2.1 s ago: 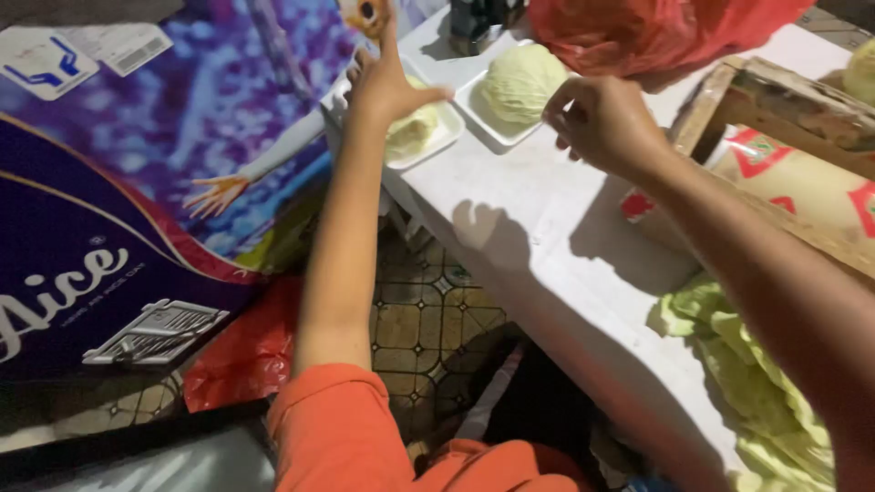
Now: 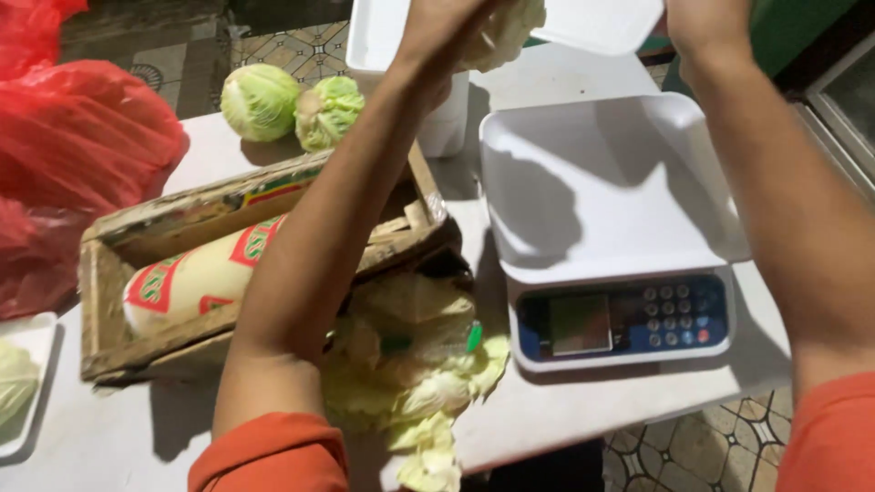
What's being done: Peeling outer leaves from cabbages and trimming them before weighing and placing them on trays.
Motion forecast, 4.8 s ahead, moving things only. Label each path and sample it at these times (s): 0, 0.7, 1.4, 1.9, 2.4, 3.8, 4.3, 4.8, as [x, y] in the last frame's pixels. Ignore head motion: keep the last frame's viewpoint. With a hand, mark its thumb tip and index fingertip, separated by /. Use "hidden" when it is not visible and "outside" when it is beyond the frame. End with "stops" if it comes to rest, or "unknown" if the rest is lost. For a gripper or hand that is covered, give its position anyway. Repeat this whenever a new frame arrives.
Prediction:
pale peeled cabbage: [503, 30] [490, 14] [338, 28] [350, 61] [366, 103] [611, 174] [600, 180] [600, 180]
white foam tray: [596, 21] [526, 93] stops
white foam tray: hidden [395, 21] [398, 31] [505, 94] [615, 160] [644, 267] stops
right hand: outside [587, 22]/[578, 17] outside unknown

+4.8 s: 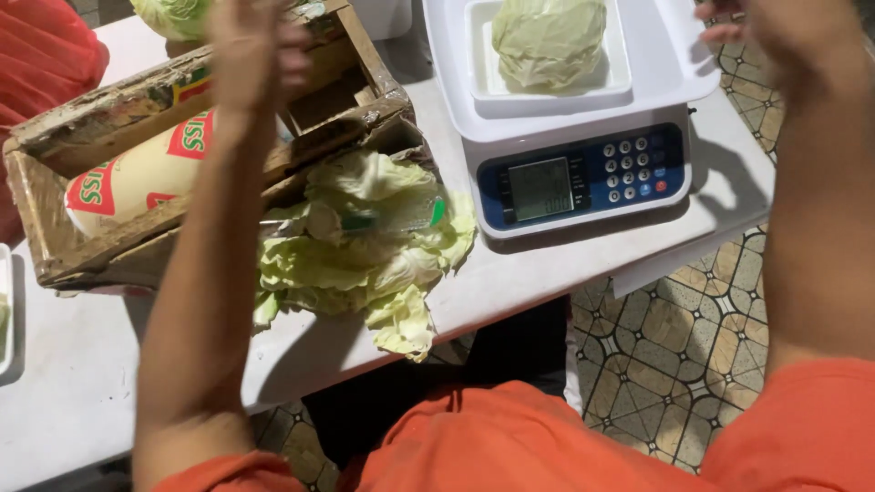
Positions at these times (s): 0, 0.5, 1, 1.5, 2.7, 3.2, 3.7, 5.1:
pale peeled cabbage: [548, 38] [553, 31] [435, 22] [36, 243] outside stops
white foam tray: [551, 87] [554, 83] [428, 86] [19, 335] outside stops
left hand: outside outside/[490, 32] [357, 5]/outside outside outside [153, 27]/[126, 35] outside unknown
right hand: outside outside outside/[512, 4] [120, 221]/[103, 176] outside unknown

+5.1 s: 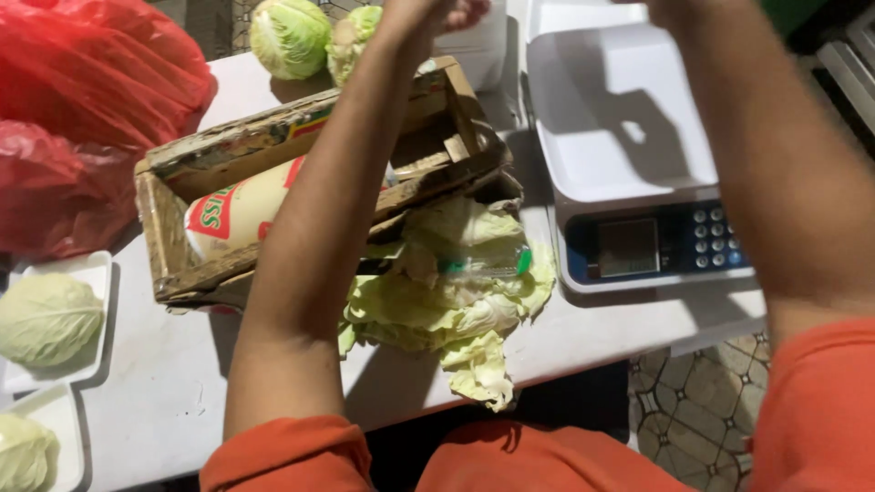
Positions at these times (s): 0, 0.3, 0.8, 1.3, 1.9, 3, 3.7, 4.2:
white foam tray: hidden [630, 60] [627, 110] [639, 104] stops
green cabbage: [290, 38] [290, 38] [290, 38] [290, 38] [306, 31] hidden [299, 312] [340, 321]
green and clear utility knife: [465, 267] [465, 267] [465, 267] [465, 267] [465, 267] [465, 267] [454, 274] [498, 339]
right hand: outside/[631, 4] [707, 74]/[710, 73] [666, 77]/[698, 73] [362, 33]/outside [343, 63]/[337, 28] [346, 125]/[341, 92] [452, 262]/[437, 240] [524, 282]/[496, 254]

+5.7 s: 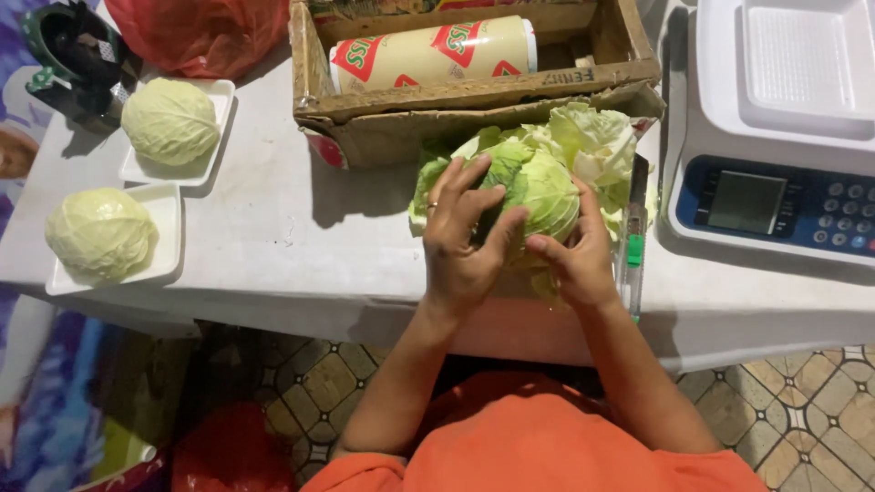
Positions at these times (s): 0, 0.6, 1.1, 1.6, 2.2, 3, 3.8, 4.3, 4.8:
green cabbage: [526, 195] [555, 198] [593, 173] [552, 151] [569, 142] [534, 169] [507, 175] [513, 240] [523, 182]
outer cabbage leaf: hidden [451, 199] [512, 213] [474, 185] [551, 242] hidden hidden hidden hidden
outer cabbage leaf: hidden hidden hidden hidden hidden hidden [572, 168] [610, 153] [635, 150]
left hand: [524, 210]/[500, 195] [398, 160]/[405, 163] [540, 235]/[523, 212] [487, 176]/[478, 206] [573, 227]/[554, 238] [492, 244]/[476, 150] [489, 229]/[444, 163] [460, 240]/[486, 189] [447, 192]/[458, 141]
right hand: [529, 240]/[562, 171] [604, 219]/[578, 165] [641, 183]/[586, 166] [631, 136]/[557, 140] [645, 133]/[563, 127] [523, 262]/[599, 108] [585, 174]/[592, 169] [690, 91]/[645, 99] [659, 126]/[638, 133]

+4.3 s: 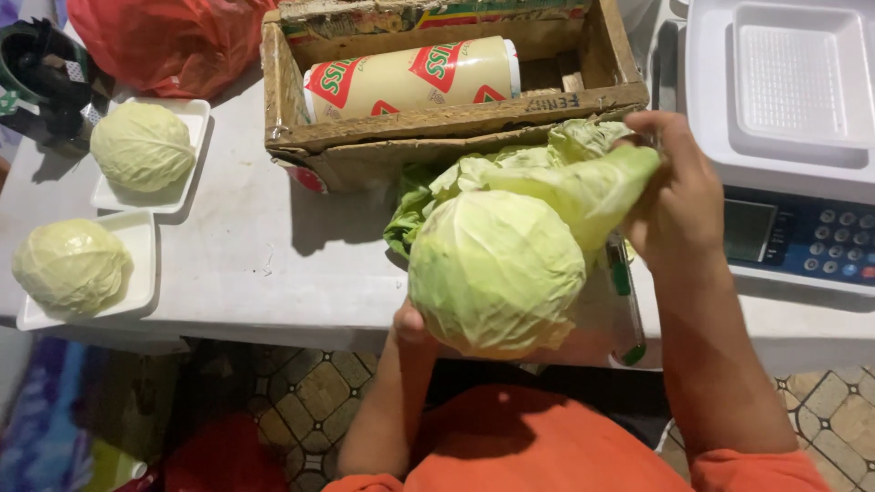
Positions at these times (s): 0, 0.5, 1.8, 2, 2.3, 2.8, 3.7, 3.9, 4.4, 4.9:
green cabbage: [495, 273] [502, 218] [420, 235] [448, 228] [511, 213] [526, 217] [506, 255] [502, 257] [502, 260] [508, 251]
outer cabbage leaf: [591, 189] [615, 191] [517, 181] hidden hidden hidden hidden hidden hidden hidden
left hand: [439, 277]/[467, 217] [423, 232]/[436, 173] [449, 311]/[382, 182] [474, 307]/[384, 188] [549, 296]/[456, 180] [495, 227]/[480, 144] [510, 281]/[477, 201] [494, 274]/[474, 203] [497, 272]/[470, 203] [489, 261]/[481, 265]
right hand: [672, 130]/[627, 134] [639, 168]/[618, 173] [516, 216]/[527, 179] [557, 220]/[554, 157] [565, 244]/[543, 160] [541, 291]/[562, 171] [513, 306]/[546, 211] [508, 308]/[540, 214] [510, 310]/[536, 215] [516, 290]/[535, 213]

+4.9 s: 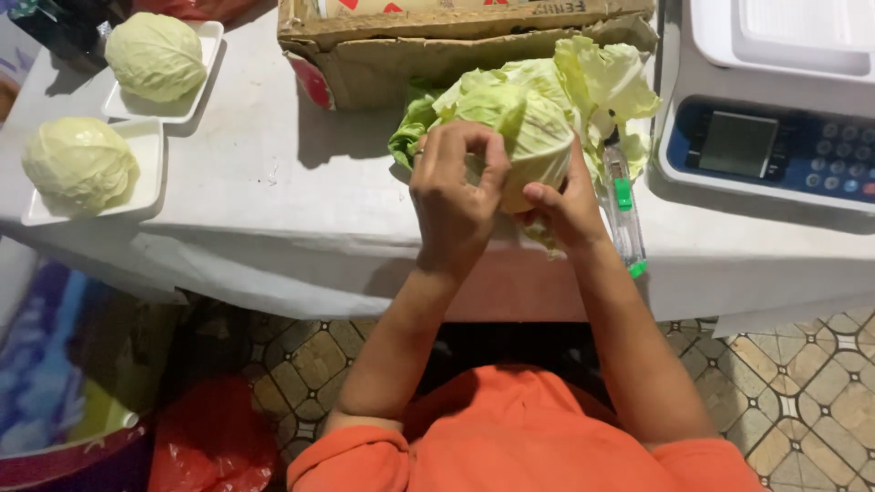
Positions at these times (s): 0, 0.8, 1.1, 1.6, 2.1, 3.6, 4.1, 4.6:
green cabbage: [517, 144] [538, 132] [538, 136] [552, 148] [546, 142] [604, 122] [576, 84] [542, 78]
outer cabbage leaf: [492, 107] [489, 68] [497, 63] [492, 86] [470, 71] [468, 105] [452, 72] [431, 70]
left hand: [499, 137]/[491, 143] [557, 161]/[498, 141] [503, 140]/[491, 147] [460, 90]/[421, 22] [463, 97]/[479, 65] [465, 74]/[459, 77] [489, 107]/[425, 28] [534, 126]/[488, 58]
right hand: [523, 191]/[544, 122] [550, 172]/[551, 137] [550, 175]/[546, 137] [589, 171]/[573, 114] [608, 150]/[593, 107] [693, 119]/[618, 72] [604, 113]/[640, 36] [569, 128]/[605, 32]

